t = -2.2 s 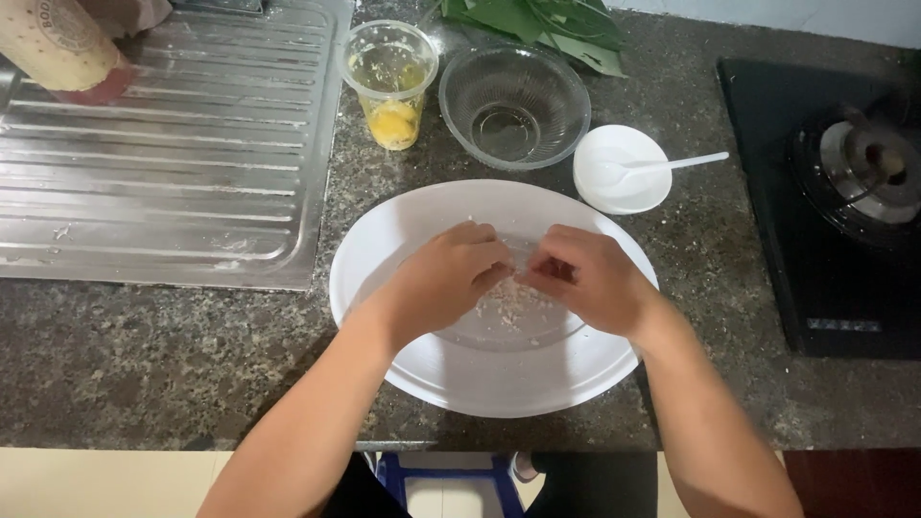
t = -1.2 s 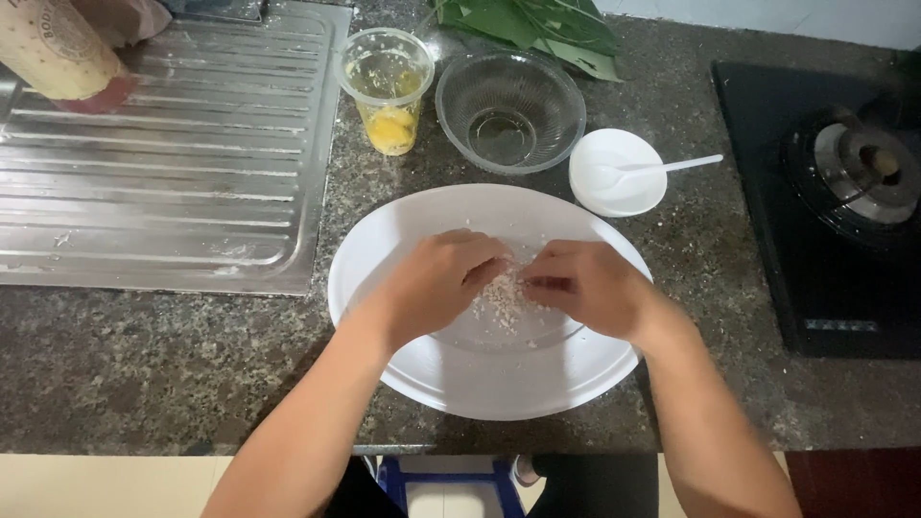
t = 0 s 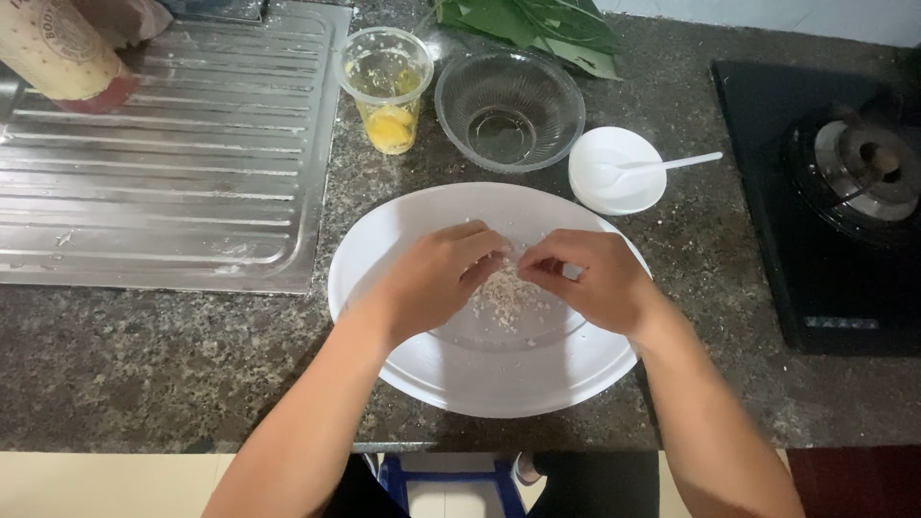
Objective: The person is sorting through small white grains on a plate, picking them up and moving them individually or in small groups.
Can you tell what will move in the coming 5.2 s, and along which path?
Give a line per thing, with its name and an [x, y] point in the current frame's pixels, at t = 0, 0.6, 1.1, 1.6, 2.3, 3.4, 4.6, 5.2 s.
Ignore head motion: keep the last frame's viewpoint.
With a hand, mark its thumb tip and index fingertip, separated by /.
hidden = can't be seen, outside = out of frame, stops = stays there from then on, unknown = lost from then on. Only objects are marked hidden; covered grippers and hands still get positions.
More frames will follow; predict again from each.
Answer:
left hand: [499, 263]/[508, 257] [474, 283]/[478, 273] [484, 265]/[493, 266] [487, 267]/[495, 263] [493, 261]/[495, 254] [488, 264]/[496, 255] [483, 266]/[495, 269] [492, 282]/[492, 279]
right hand: [526, 275]/[518, 269] [517, 296]/[523, 285] [522, 298]/[515, 292] [524, 274]/[520, 280] [518, 279]/[525, 280] [509, 274]/[508, 270] [500, 297]/[506, 281] [504, 302]/[508, 273]

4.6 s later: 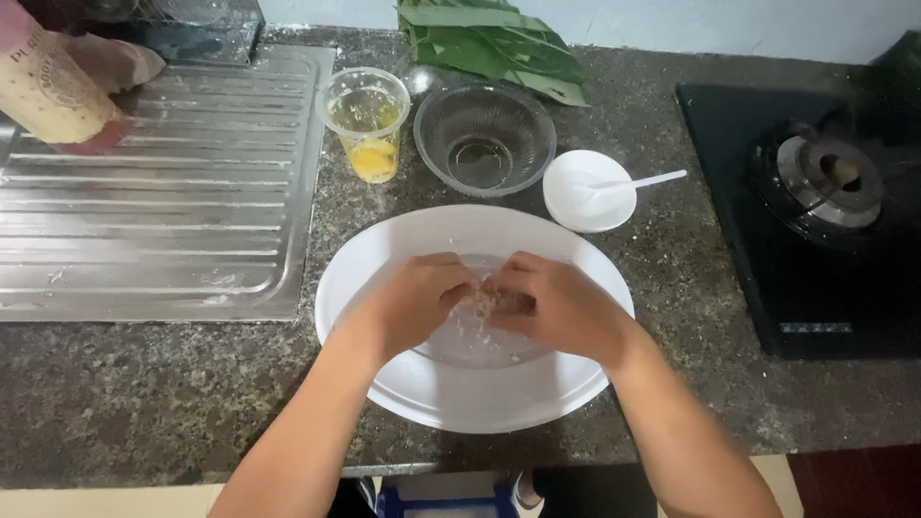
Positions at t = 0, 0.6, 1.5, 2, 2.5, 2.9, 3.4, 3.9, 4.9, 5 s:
left hand: [465, 286]/[477, 289] [474, 302]/[474, 299] [471, 275]/[479, 272] [464, 283]/[470, 274] [475, 279]/[484, 270] [471, 284]/[482, 269] [469, 279]/[474, 277] [468, 279]/[477, 265] [475, 301]/[480, 290] [472, 296]/[479, 289]
right hand: [481, 316]/[487, 300] [485, 321]/[489, 293] [487, 280]/[482, 275] [500, 290]/[495, 283] [489, 293]/[496, 285] [499, 291]/[491, 278] [498, 282]/[495, 279] [499, 285]/[495, 280] [491, 303]/[490, 296] [490, 300]/[492, 292]

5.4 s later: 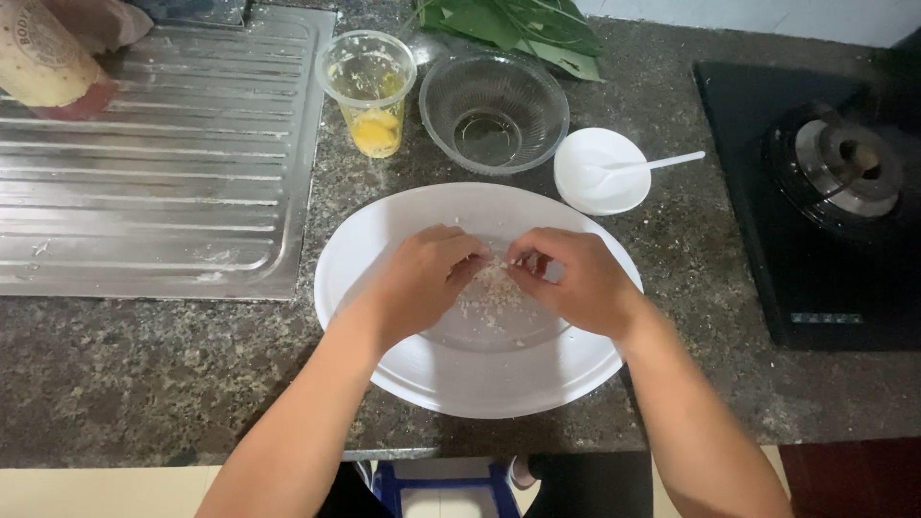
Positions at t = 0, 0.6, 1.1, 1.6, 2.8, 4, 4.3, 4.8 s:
left hand: [478, 263]/[483, 263] [475, 261]/[483, 262] [473, 258]/[471, 271] [479, 256]/[482, 261] [477, 260]/[485, 251] [465, 281]/[474, 264] [461, 274]/[472, 277] [474, 269]/[484, 268]
right hand: [509, 274]/[508, 266] [508, 271]/[509, 269] [502, 267]/[503, 268] [503, 267]/[497, 261] [510, 260]/[496, 251] [531, 305]/[528, 277] [519, 291]/[515, 284] [515, 281]/[506, 277]

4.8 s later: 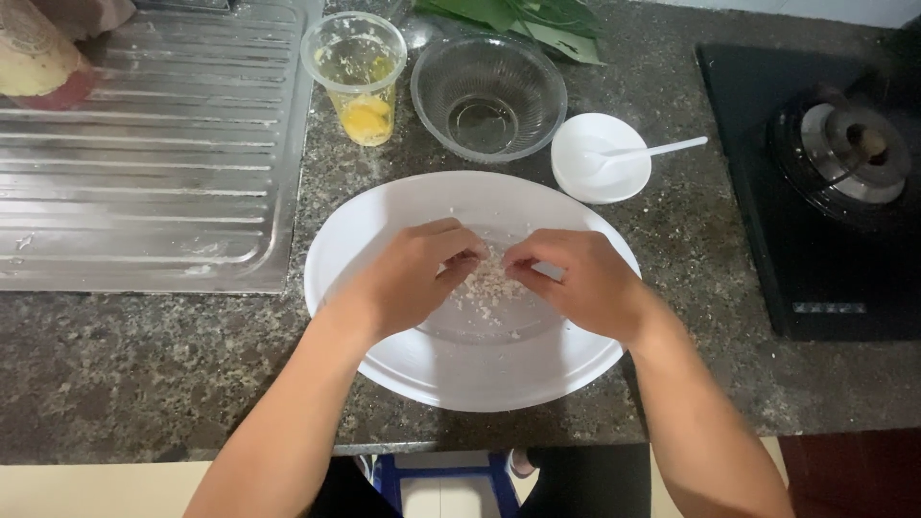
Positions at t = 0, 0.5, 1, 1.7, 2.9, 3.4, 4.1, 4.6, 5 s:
left hand: [469, 261]/[479, 260] [470, 252]/[485, 249] [482, 277]/[489, 252] [484, 295]/[492, 266] [489, 290]/[502, 263] [483, 278]/[489, 261] [471, 260]/[480, 236] [485, 291]/[494, 264] [471, 259]/[479, 257]
right hand: [511, 273]/[503, 269] [506, 303]/[490, 297] [510, 271]/[506, 268] [528, 257]/[521, 257] [522, 255]/[524, 253] [523, 278]/[502, 263] [514, 274]/[490, 256] [514, 306]/[487, 264] [499, 275]/[484, 252]

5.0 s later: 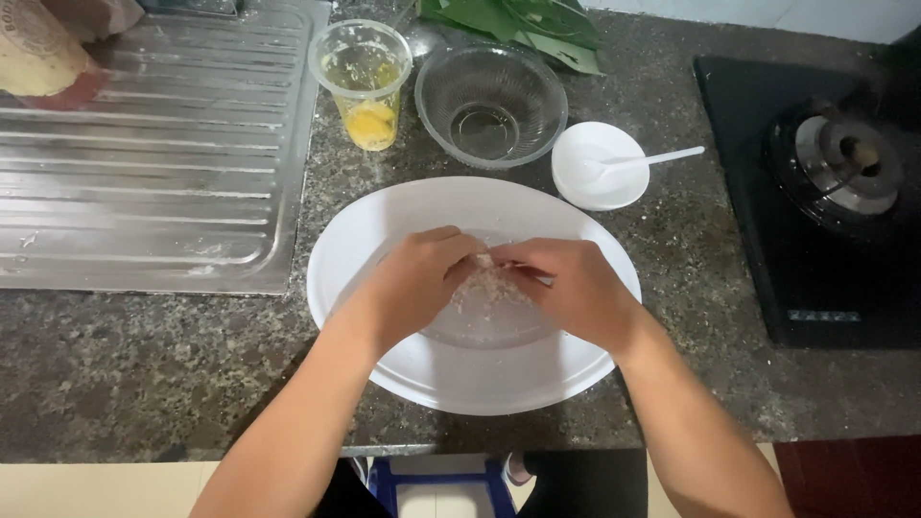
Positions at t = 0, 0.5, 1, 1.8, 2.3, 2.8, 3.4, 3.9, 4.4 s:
pile of small white grains: [488, 282] [483, 281] [476, 282] [475, 273] [479, 276] [479, 259] [487, 257] [492, 272] [476, 274]
left hand: [473, 262]/[481, 260] [468, 254]/[475, 257] [469, 259]/[472, 251] [466, 238]/[463, 244] [475, 250]/[455, 258] [455, 233]/[471, 226] [461, 236]/[462, 235] [476, 257]/[473, 266] [473, 249]/[469, 263]
right hand: [500, 278]/[486, 255] [504, 274]/[486, 264] [493, 280]/[491, 275] [494, 276]/[494, 278] [502, 281]/[504, 278] [515, 265]/[505, 259] [516, 255]/[515, 247] [512, 266]/[507, 274] [492, 281]/[489, 268]

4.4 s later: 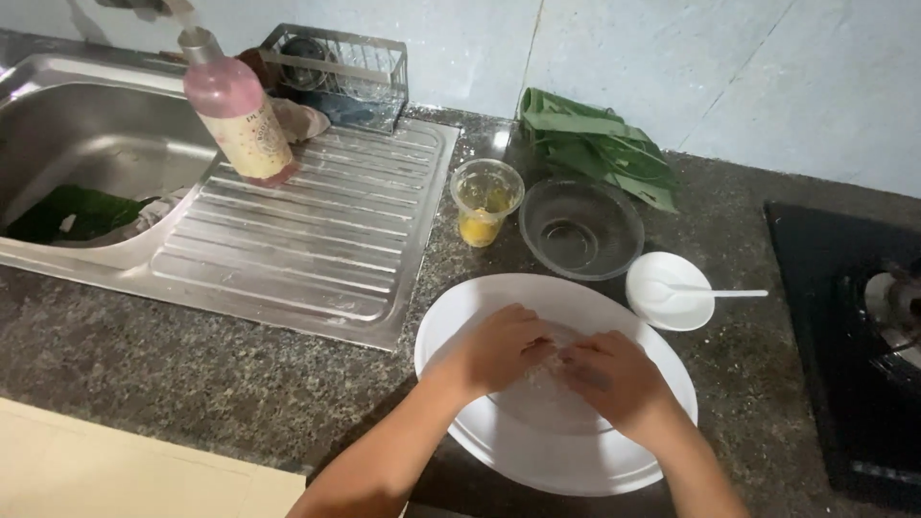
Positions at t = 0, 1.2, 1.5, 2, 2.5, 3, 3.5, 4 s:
left hand: [551, 346]/[544, 356] [552, 342]/[556, 338] [552, 338]/[560, 337] [545, 343]/[546, 340] [547, 350]/[554, 351] [545, 343]/[553, 346] [549, 358]/[556, 338] [536, 353]/[544, 354]
right hand: [563, 376]/[561, 363] [577, 365]/[575, 355] [573, 364]/[575, 354] [571, 361]/[568, 354] [580, 363]/[574, 359] [570, 372]/[568, 357] [569, 367]/[565, 359] [558, 371]/[558, 353]

